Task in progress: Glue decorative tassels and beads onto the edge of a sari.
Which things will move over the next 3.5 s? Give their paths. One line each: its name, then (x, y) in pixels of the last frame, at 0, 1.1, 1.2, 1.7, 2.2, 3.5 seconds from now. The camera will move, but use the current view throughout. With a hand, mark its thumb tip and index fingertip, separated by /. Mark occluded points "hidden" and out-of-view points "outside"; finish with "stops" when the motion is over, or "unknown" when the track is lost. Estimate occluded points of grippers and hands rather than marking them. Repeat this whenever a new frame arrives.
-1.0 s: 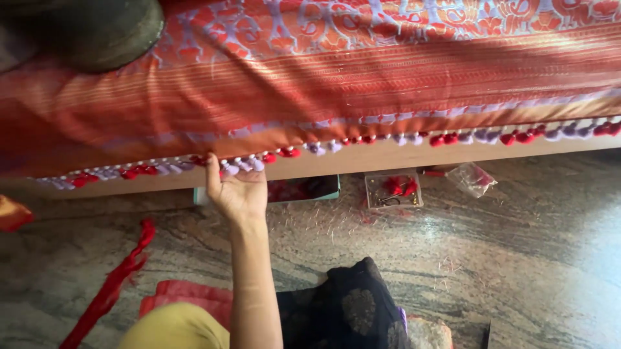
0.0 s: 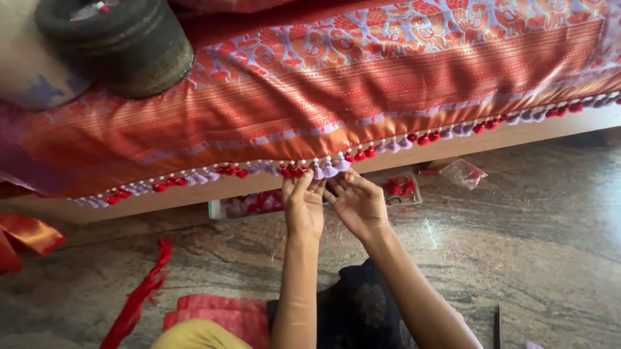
orange-red sari with red and lilac tassels: (340, 92) (323, 100) (322, 100) (324, 103) (331, 99) (341, 94)
left hand: (307, 174)/(300, 158) (278, 182)/(281, 171) (281, 178)/(283, 169) (282, 166)/(282, 162) (231, 185)/(245, 173) (92, 222)/(105, 198)
right hand: (353, 177)/(341, 164) (385, 150)/(356, 144) (383, 149)/(362, 142) (379, 151)/(378, 147) (391, 149)/(388, 150) (410, 141)/(404, 135)

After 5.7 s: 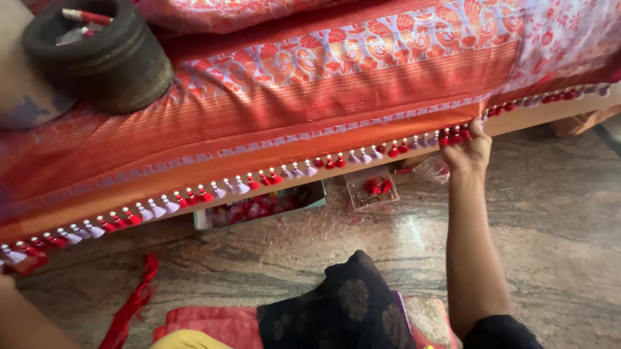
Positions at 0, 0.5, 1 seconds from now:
orange-red sari with red and lilac tassels: (291, 109) (283, 99) (280, 98)
left hand: outside/(8, 230) (218, 221)/(222, 219) (372, 144)/(372, 139)
right hand: (481, 115)/(469, 115) (517, 113)/(490, 107) (575, 109)/(527, 103)

